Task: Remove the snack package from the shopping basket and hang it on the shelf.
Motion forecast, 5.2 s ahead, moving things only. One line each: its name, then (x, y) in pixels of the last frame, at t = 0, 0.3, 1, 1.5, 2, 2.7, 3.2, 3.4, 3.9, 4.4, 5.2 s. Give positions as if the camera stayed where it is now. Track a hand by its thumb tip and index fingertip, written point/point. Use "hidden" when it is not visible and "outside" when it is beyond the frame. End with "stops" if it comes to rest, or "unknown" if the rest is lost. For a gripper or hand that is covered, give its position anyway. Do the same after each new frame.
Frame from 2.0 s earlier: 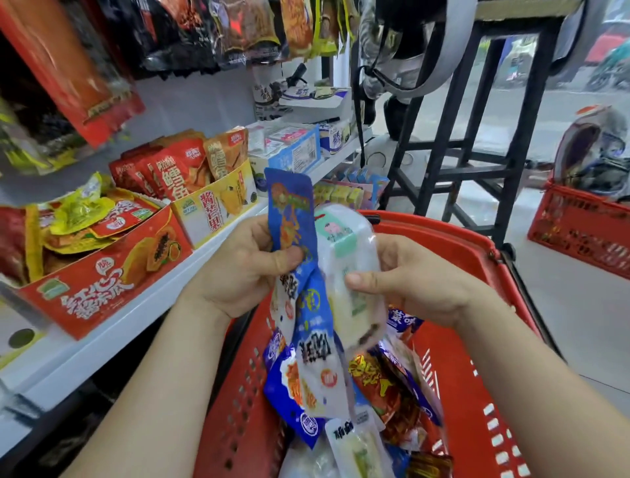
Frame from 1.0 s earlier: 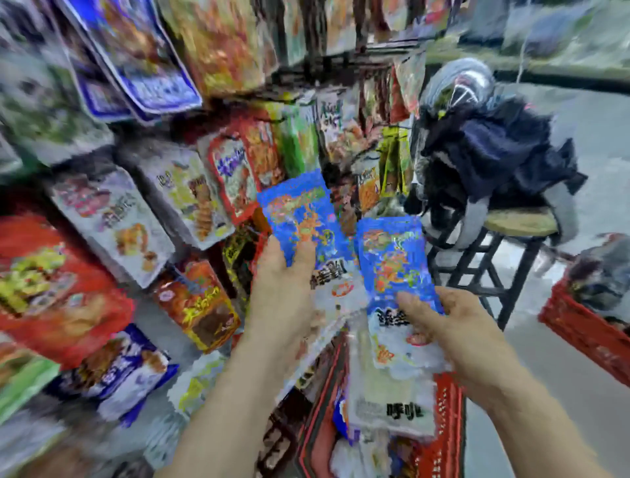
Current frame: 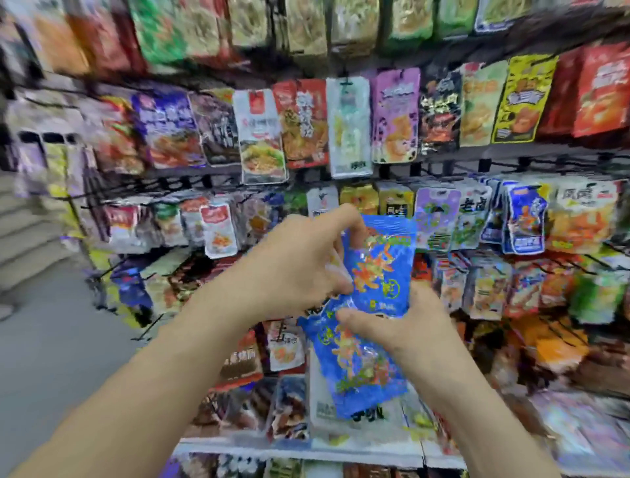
blue and white konjac snack packet: (349, 350) (179, 299) (25, 166) outside outside outside outside (6, 30) outside stops
blue and white konjac snack packet: (382, 274) (224, 247) (60, 133) (4, 20) outside outside outside outside outside (1, 10) outside
translucent white packet with mint label: (359, 419) (133, 373) (31, 205) (22, 83) outside outside (1, 72) (6, 75) (6, 74) (16, 79) (19, 74)
left hand: (348, 285)/(358, 250) (133, 229)/(140, 235) outside outside outside outside outside outside outside outside outside
right hand: (339, 313)/(343, 295) (146, 282)/(166, 271) (21, 120)/(16, 124) outside outside outside outside outside outside outside outside

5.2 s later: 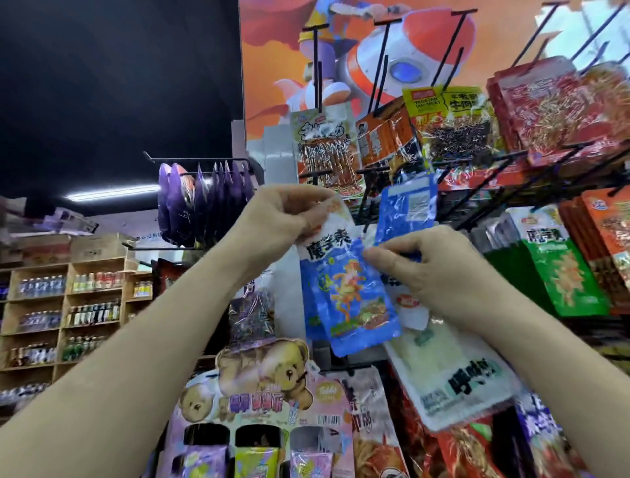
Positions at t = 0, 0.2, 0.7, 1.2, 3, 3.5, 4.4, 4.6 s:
blue and white konjac snack packet: (345, 281) (350, 282) (335, 265) (334, 275) (326, 285) hidden hidden hidden
blue and white konjac snack packet: (406, 229) (397, 233) (384, 234) (382, 236) (272, 318) (331, 269) (331, 276) (330, 277)
translucent white packet with mint label: (443, 360) (423, 365) (373, 346) (378, 354) (421, 298) (386, 328) (384, 298) (403, 274)
left hand: (328, 213)/(340, 205) (334, 218)/(330, 216) (325, 204)/(322, 201) (319, 221)/(318, 212) (303, 228)/(307, 244) (322, 201)/(317, 200) (329, 241)/(309, 218) (332, 248)/(319, 221)
right hand: (360, 252)/(361, 268) (345, 263)/(363, 281) (344, 242)/(344, 268) (342, 249)/(346, 275) (374, 214)/(366, 250) (338, 223)/(340, 249) (369, 260)/(353, 247) (405, 253)/(379, 217)

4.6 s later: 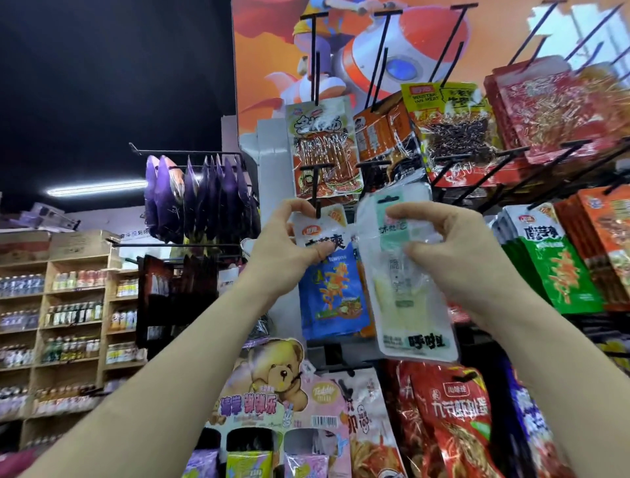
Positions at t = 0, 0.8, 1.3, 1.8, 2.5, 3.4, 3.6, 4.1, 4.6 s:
blue and white konjac snack packet: (330, 274) (324, 283) (340, 295) hidden hidden hidden hidden hidden hidden
translucent white packet with mint label: (406, 271) (410, 328) (581, 409) outside outside outside outside outside outside
left hand: (331, 244)/(318, 216) (315, 240)/(299, 220) (491, 252)/(488, 261) outside outside outside outside outside outside
right hand: (407, 250)/(381, 212) (414, 299)/(412, 218) (562, 409)/(514, 340) outside outside outside outside outside unknown

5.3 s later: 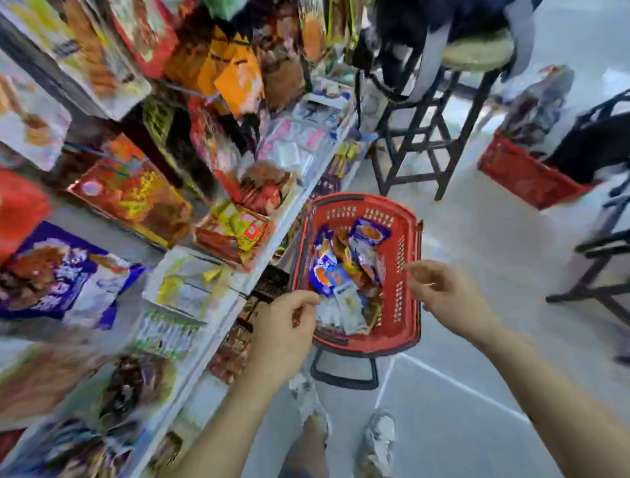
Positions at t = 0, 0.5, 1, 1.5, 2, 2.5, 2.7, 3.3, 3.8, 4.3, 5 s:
translucent white packet with mint label: hidden hidden hidden hidden hidden (410, 216) (398, 220) (362, 241) (382, 237) (381, 230) hidden
orange and yellow spicy strip packet: hidden (342, 246) (338, 245) (351, 258) (344, 234) (352, 246) (347, 259) (344, 264) (340, 248) (344, 245) (269, 208)
orange and yellow spicy strip packet: hidden (358, 275) (358, 275) (353, 228) (366, 225) (371, 282) stops
dark blue spicy cabbage packet: (368, 237) (368, 237) (369, 236) (374, 254) (387, 252) (395, 228) (380, 230) (352, 216) (381, 215) (345, 201) outside
dark blue spicy cabbage packet: (323, 268) (323, 268) (323, 268) (334, 272) (336, 265) (342, 277) (342, 279) (336, 278) (336, 276) (328, 263) hidden
left hand: (309, 306)/(323, 302) (346, 257)/(341, 246) (331, 259)/(334, 237) (340, 241)/(337, 232) (332, 226)/(342, 202) (343, 238)/(356, 220) (342, 240)/(356, 223) (336, 235)/(340, 235) (331, 244)/(331, 229) (326, 221)/(334, 228) (108, 73)/(41, 18)
right hand: (408, 282)/(399, 271) (351, 257)/(364, 240) (361, 260)/(361, 236) (370, 237)/(370, 239) (379, 229)/(386, 239) (397, 218)/(397, 221) (387, 221)/(394, 207) (372, 245)/(368, 226) (397, 216)/(397, 232) (387, 213)/(386, 224) unknown

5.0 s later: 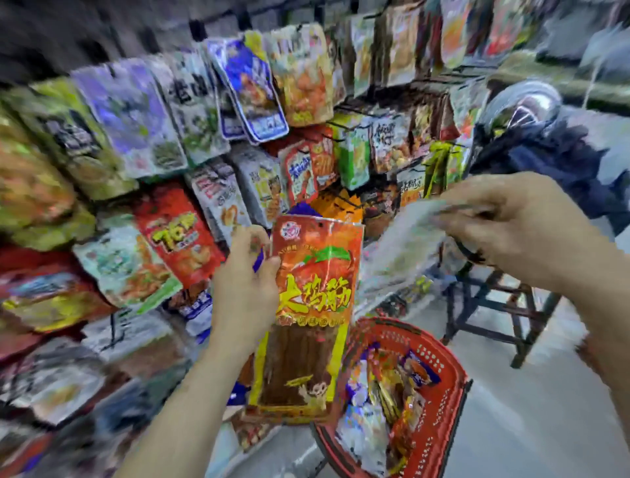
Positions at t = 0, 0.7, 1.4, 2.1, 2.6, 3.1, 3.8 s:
translucent white packet with mint label: (404, 251) (65, 342) outside outside outside outside outside
orange and yellow spicy strip packet: (307, 317) outside outside outside outside outside outside
dark blue spicy cabbage packet: (300, 210) outside outside hidden hidden hidden outside
dark blue spicy cabbage packet: (239, 384) outside outside outside outside outside outside
left hand: (276, 254)/(269, 251) outside outside unknown
right hand: (423, 219)/(424, 225) (19, 188)/(35, 200) outside outside outside outside outside

